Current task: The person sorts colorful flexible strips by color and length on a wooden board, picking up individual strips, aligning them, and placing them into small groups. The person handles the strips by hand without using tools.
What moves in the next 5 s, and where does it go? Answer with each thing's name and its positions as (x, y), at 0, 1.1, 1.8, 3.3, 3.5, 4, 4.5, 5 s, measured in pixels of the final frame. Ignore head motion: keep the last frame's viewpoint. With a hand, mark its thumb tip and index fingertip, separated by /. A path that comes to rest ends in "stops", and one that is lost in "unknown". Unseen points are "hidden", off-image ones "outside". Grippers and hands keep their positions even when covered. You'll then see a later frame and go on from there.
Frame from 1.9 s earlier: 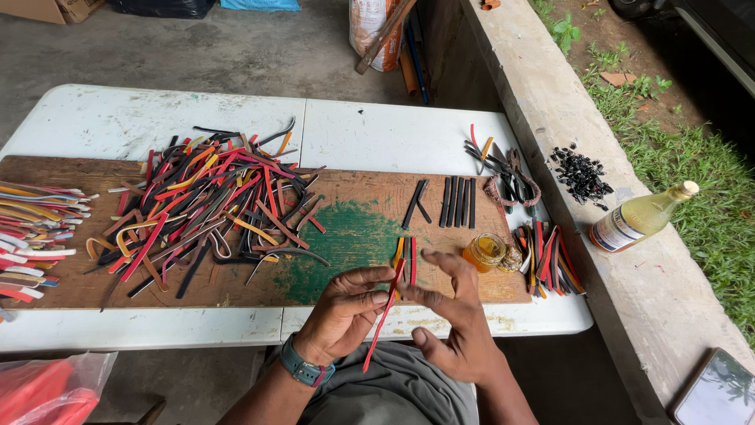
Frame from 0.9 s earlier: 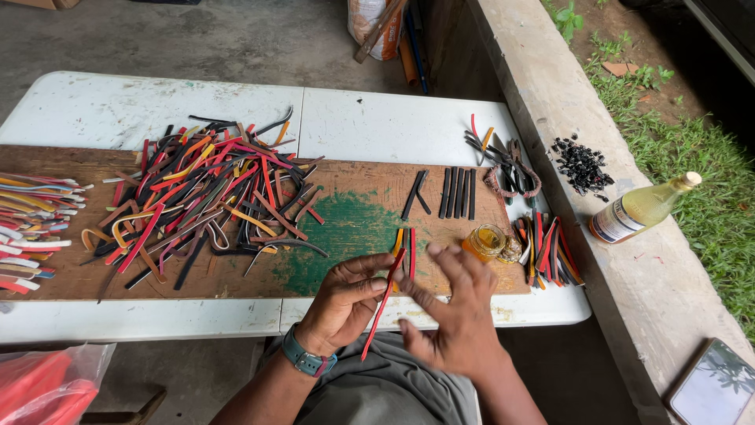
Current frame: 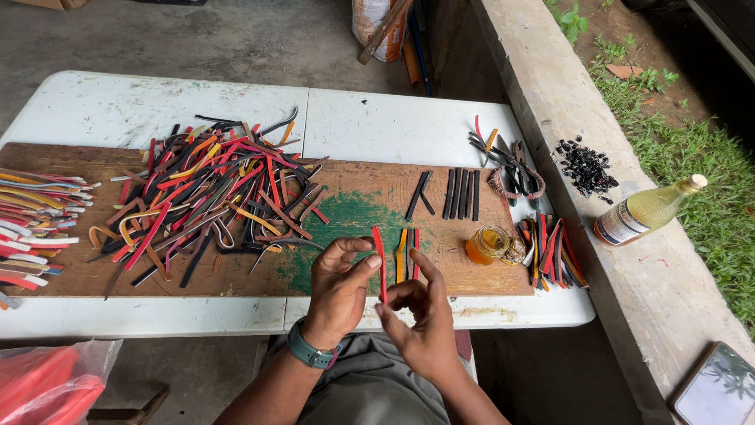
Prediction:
left hand: (374, 260)/(368, 247) (371, 285)/(373, 249) (370, 292)/(372, 239) (392, 279)/(390, 239) (382, 281)/(380, 245) (342, 302)/(336, 286) (336, 235)/(334, 230) (317, 182)/(314, 179)
right hand: (379, 310)/(415, 253) (391, 327)/(382, 269) (389, 345)/(392, 294) (401, 233)/(398, 204) (395, 233)/(392, 205) (394, 226)/(396, 197) (431, 233)/(436, 213) (502, 261)/(503, 250)

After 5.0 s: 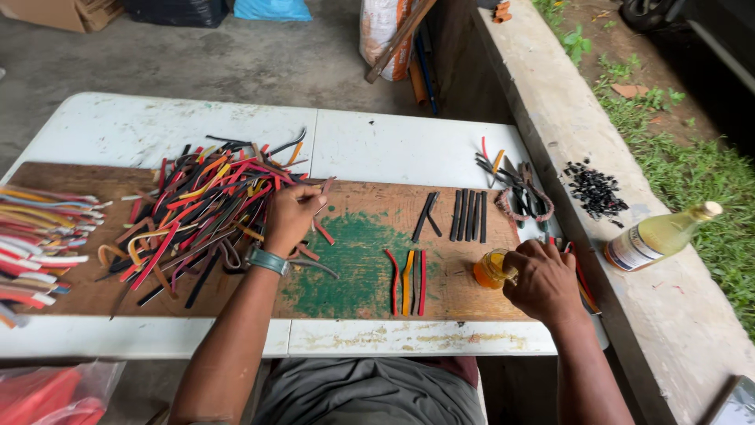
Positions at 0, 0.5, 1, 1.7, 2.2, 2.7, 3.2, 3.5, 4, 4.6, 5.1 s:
brown flexible strip: (320, 198) (352, 255) (380, 314) (378, 323) (378, 320) (376, 319) (374, 316) (384, 309) (388, 310) (385, 314) (381, 312)
left hand: (322, 201)/(319, 199) (345, 248)/(347, 232) (374, 308)/(384, 276) (372, 311)/(382, 281) (373, 310)/(381, 280) (372, 310)/(381, 282) (370, 304)/(376, 277) (375, 306)/(381, 279) stops
right hand: (509, 283)/(510, 271) (507, 283)/(507, 267) (409, 344)/(405, 282) (405, 323)/(404, 278) (400, 342)/(395, 298) (397, 349)/(392, 309) (461, 293)/(464, 268) (502, 278)/(501, 260) (420, 351)/(414, 292) (411, 357)/(400, 313) (402, 362)/(393, 319)

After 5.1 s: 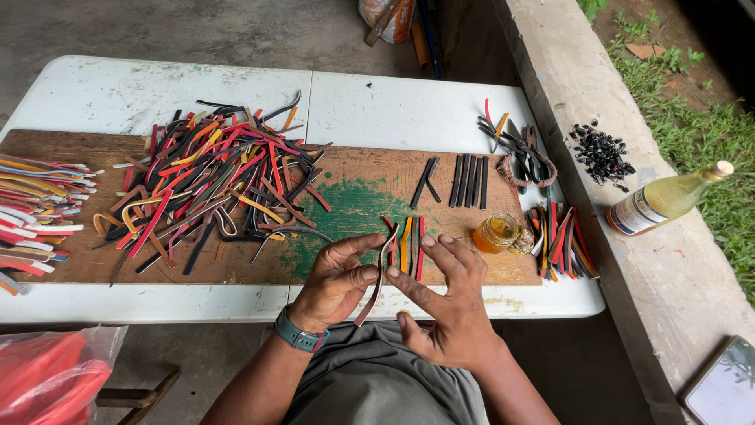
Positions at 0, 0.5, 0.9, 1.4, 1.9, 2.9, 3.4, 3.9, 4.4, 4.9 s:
brown flexible strip: (380, 275) (377, 244) (376, 241) (371, 234) (374, 236) (377, 258) (377, 255) (385, 246) stops
left hand: (373, 274)/(380, 240) (369, 264)/(369, 241) (374, 270)/(374, 229) (371, 264)/(370, 219) (368, 275)/(370, 220) (374, 289)/(382, 243) (376, 277)/(376, 235) (374, 269)/(363, 235) (337, 266)/(332, 253) (269, 174)/(264, 173)
right hand: (400, 322)/(391, 280) (381, 291)/(411, 238) (405, 312)/(393, 246) (389, 321)/(382, 261) (386, 335)/(386, 286) (384, 240)/(383, 192) (379, 230)/(377, 194) (386, 225)/(406, 182) (441, 288)/(448, 255) (445, 295)/(461, 255)

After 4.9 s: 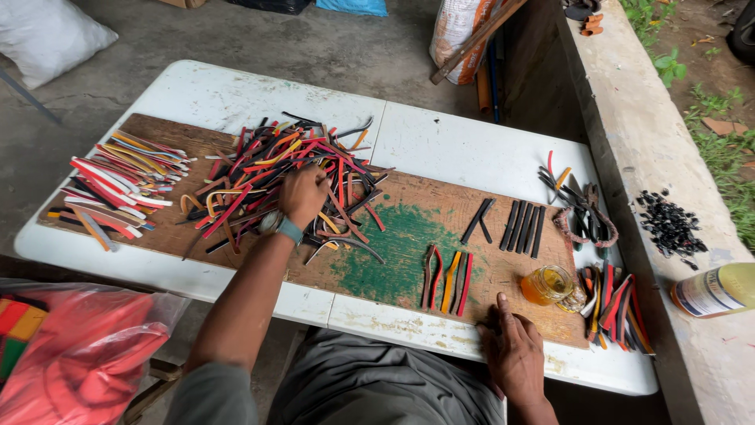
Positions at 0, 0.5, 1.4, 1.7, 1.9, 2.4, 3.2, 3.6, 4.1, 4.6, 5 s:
red strip with pale edge: hidden hidden (417, 283) (437, 297) (440, 306) (435, 315) (430, 323) (436, 312) (441, 321) (434, 320) (434, 322)
left hand: (328, 180)/(323, 178) (337, 169)/(334, 167) (418, 271)/(423, 253) (432, 290)/(442, 260) (434, 295)/(446, 262) (430, 304)/(446, 268) (420, 316)/(439, 278) (431, 307)/(446, 271) (437, 309)/(454, 274) (429, 311)/(448, 274) (431, 309)/(450, 274)
right hand: (481, 329)/(504, 292) (535, 296)/(552, 269) (535, 303)/(549, 275) (551, 315)/(566, 284) (551, 316)/(566, 283) (530, 320)/(541, 281) (526, 316)/(539, 282) (573, 303)/(570, 285) (479, 350)/(484, 283) (463, 343)/(464, 286) (469, 328)/(481, 273)

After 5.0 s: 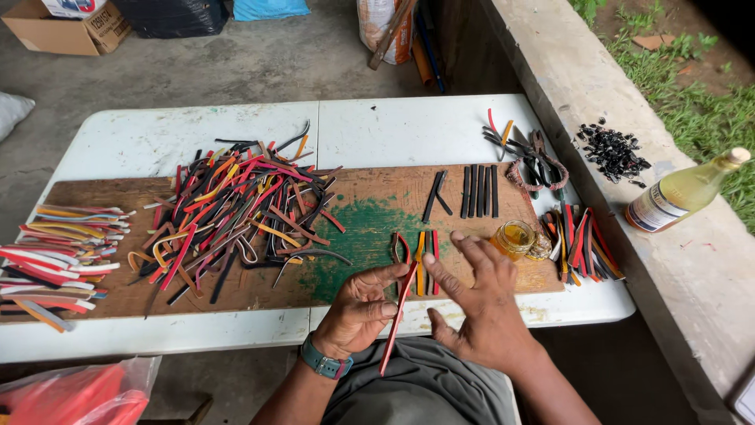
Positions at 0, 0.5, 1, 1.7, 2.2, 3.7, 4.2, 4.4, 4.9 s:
red strip with pale edge: (398, 318) (387, 311) (392, 305) (392, 300) (397, 306) (391, 272) (378, 261) (376, 263) (389, 286)
left hand: (391, 306)/(404, 267) (379, 302)/(390, 265) (384, 308)/(390, 271) (386, 315)/(392, 262) (387, 317)/(400, 263) (389, 301)/(384, 242) (382, 295)/(370, 230) (379, 296)/(366, 229) (382, 322)/(386, 247)
right hand: (430, 315)/(425, 260) (447, 318)/(441, 283) (496, 260)/(503, 233) (514, 276)/(518, 250) (427, 364)/(405, 315) (444, 349)/(399, 278) (412, 365)/(395, 290) (406, 360)/(395, 298) (411, 356)/(396, 308)

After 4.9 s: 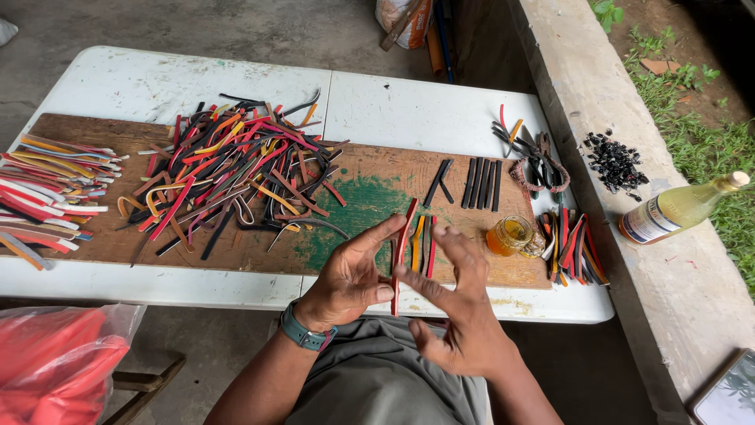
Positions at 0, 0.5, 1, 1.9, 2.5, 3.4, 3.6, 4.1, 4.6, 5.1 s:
red strip with pale edge: (398, 256) (391, 266) (386, 279) (378, 305) (385, 280) (398, 285) (399, 286) (375, 253) (379, 248) (379, 248)
left hand: (388, 291)/(398, 218) (383, 298)/(396, 223) (379, 310)/(398, 238) (368, 333)/(392, 261) (376, 294)/(390, 247) (386, 297)/(405, 246) (385, 298)/(404, 249) (373, 263)/(373, 225) (363, 253)/(359, 221) (328, 254)/(323, 225)
right hand: (413, 327)/(403, 279) (410, 342)/(398, 295) (411, 324)/(397, 277) (412, 315)/(407, 270) (511, 253)/(513, 238) (416, 316)/(407, 267) (420, 308)/(410, 265) (454, 319)/(461, 282) (454, 316)/(464, 279) (449, 314)/(457, 278)

